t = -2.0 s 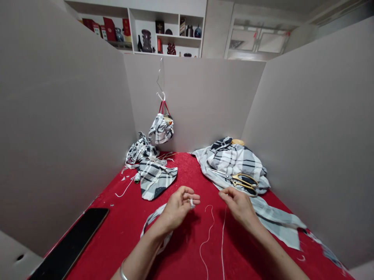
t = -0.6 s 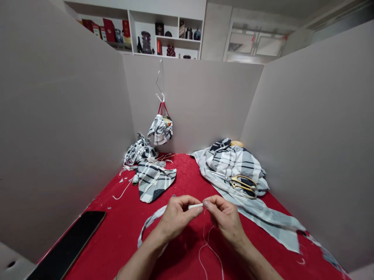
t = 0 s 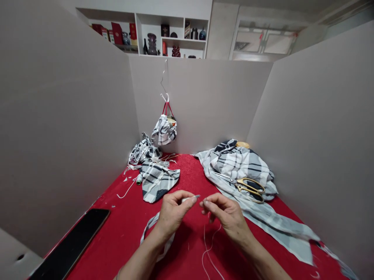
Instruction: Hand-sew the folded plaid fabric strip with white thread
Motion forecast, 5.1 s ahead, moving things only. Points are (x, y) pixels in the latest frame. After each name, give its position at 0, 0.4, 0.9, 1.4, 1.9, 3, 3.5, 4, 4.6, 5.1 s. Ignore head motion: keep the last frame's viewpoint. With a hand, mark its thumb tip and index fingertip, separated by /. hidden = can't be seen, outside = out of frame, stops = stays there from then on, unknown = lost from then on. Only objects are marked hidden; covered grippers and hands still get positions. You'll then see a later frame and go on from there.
folded plaid fabric strip: (151, 222) (152, 222) (152, 222) (153, 222) (153, 221) (152, 221) (167, 244) (167, 243) stops
needle with white thread: (207, 247) (203, 235) (203, 236) (204, 237) (204, 238) (205, 252) (210, 248) (214, 245) (209, 245) (206, 244)
left hand: (196, 198)/(196, 201) (194, 197)/(194, 201) (193, 198)/(194, 200) (194, 199)/(196, 201) (196, 201)/(198, 203) (205, 216)/(208, 222) (191, 197)/(191, 200) (189, 198)/(189, 201) (189, 200)/(188, 205) (191, 202)/(190, 206)
right hand: (205, 202)/(203, 205) (201, 207)/(197, 211) (201, 210)/(199, 216) (202, 209)/(200, 215) (203, 209)/(201, 215) (209, 199)/(211, 207) unknown

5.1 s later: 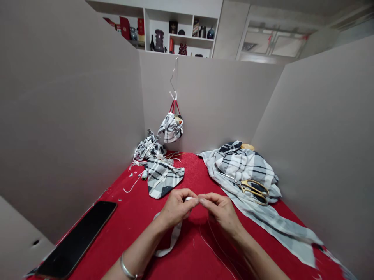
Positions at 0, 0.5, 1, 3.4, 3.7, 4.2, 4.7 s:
folded plaid fabric strip: (175, 235) (206, 207) (219, 211) (199, 197) (196, 199) stops
needle with white thread: (214, 240) (244, 244) (279, 256) (274, 244) (270, 246) (267, 250) (268, 251)
left hand: (200, 199)/(198, 204) (209, 212)/(212, 204) (218, 206)/(221, 204) (200, 198)/(193, 197) (197, 200)/(182, 199) (192, 200)/(188, 199) (192, 199)/(194, 196)
right hand: (200, 199)/(198, 200) (240, 195)/(238, 201) (271, 194)/(268, 199) (285, 196)/(281, 196) (281, 197)/(279, 198) stops

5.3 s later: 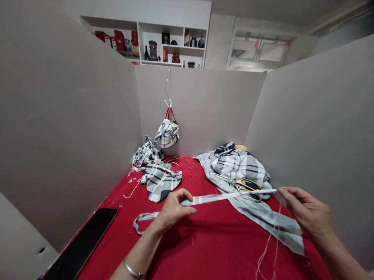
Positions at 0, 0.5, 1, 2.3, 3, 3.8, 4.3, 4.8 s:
folded plaid fabric strip: (188, 202) (195, 199) (195, 198) (195, 203) (196, 205) (186, 198) (186, 198) (185, 202)
needle with white thread: (269, 243) (268, 241) (270, 243) (270, 246) (274, 260) (281, 263) (287, 265) (270, 237)
left hand: (196, 211)/(193, 201) (196, 202)/(194, 203) (194, 198)/(189, 201) (191, 204)/(193, 203) (195, 203)/(185, 203) (185, 195)/(183, 198) (182, 197)/(182, 200) (181, 202)/(183, 203)
right hand: (280, 190)/(279, 191) (281, 191)/(279, 192) (283, 191)/(282, 192) (281, 196)/(281, 198) (294, 208)/(292, 208) unknown

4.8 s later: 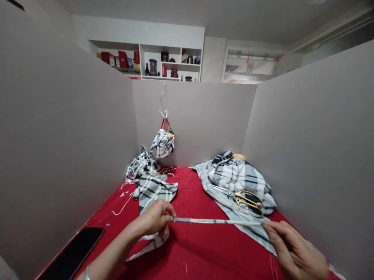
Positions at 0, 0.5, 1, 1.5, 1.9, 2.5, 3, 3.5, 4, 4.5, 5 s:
folded plaid fabric strip: (178, 220) (173, 215) (178, 218) (178, 221) (177, 219) (173, 218) (173, 217) (171, 220) (181, 229) (178, 236) (186, 244)
needle with white thread: (272, 266) (245, 237) (250, 272) outside outside (226, 262) (221, 258) (222, 260) (229, 272) outside outside
left hand: (174, 220)/(176, 221) (169, 216)/(171, 219) (177, 214)/(172, 222) (177, 218)/(171, 223) (177, 216)/(171, 222) (175, 213)/(170, 219) (174, 211)/(169, 217) (175, 212)/(168, 223) (181, 224)/(176, 229) (188, 229)/(183, 241) (183, 242)/(182, 246)
right hand: (269, 230)/(265, 224) (245, 214)/(242, 216) (247, 217)/(245, 217) (238, 233)/(235, 229) (220, 216)/(218, 218) (194, 216)/(190, 217) (185, 222)/(186, 226) (190, 221)/(196, 226) (194, 227)/(197, 235) (195, 236)/(197, 242) (200, 243)/(203, 255)

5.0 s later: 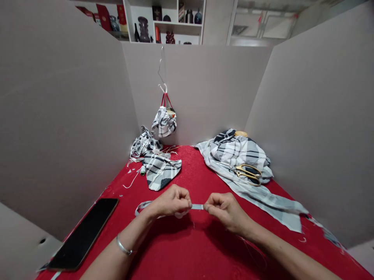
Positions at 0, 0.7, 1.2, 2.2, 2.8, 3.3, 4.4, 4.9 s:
folded plaid fabric strip: (193, 207) (185, 199) (185, 196) (187, 196) (191, 196) (187, 194) (184, 196) (189, 200)
needle with white thread: (244, 246) (240, 236) (238, 232) (242, 236) (240, 233) (239, 234) (242, 238) (241, 239)
left hand: (190, 205)/(190, 208) (192, 209)/(192, 196) (196, 203)/(194, 199) (195, 197)/(194, 191) (197, 199)/(197, 199) (196, 197)/(195, 199) (198, 204)/(198, 198) (194, 192)/(192, 202)
right hand: (205, 206)/(208, 214) (207, 200)/(212, 206) (206, 199)/(209, 205) (208, 201)/(207, 204) (209, 201)/(208, 205) (207, 200)/(207, 206) stops

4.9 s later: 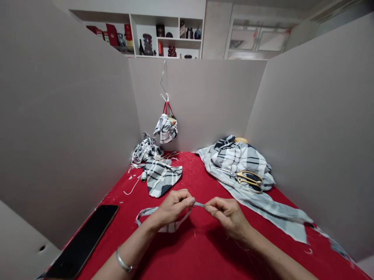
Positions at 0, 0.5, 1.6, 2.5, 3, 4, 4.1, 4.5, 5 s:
folded plaid fabric strip: (191, 207) (185, 198) (191, 201) (195, 199) (187, 209) (183, 209) (185, 213) (185, 218) (185, 219)
needle with white thread: (244, 249) (240, 248) (249, 256) (245, 250) (243, 246) (246, 248) (245, 249) stops
left hand: (196, 199)/(193, 210) (194, 207)/(187, 199) (198, 205)/(192, 202) (193, 198)/(195, 197) (194, 201)/(194, 208) (194, 196)/(202, 198) (194, 196)/(203, 195) (202, 202)/(198, 207) (199, 205)/(201, 206)
right hand: (208, 207)/(207, 214) (209, 202)/(209, 209) (215, 206)/(215, 213) (212, 203)/(211, 210) (209, 200)/(210, 208) (215, 195)/(216, 203) (214, 197)/(217, 205) (206, 202)/(208, 210) (206, 206)/(207, 213)

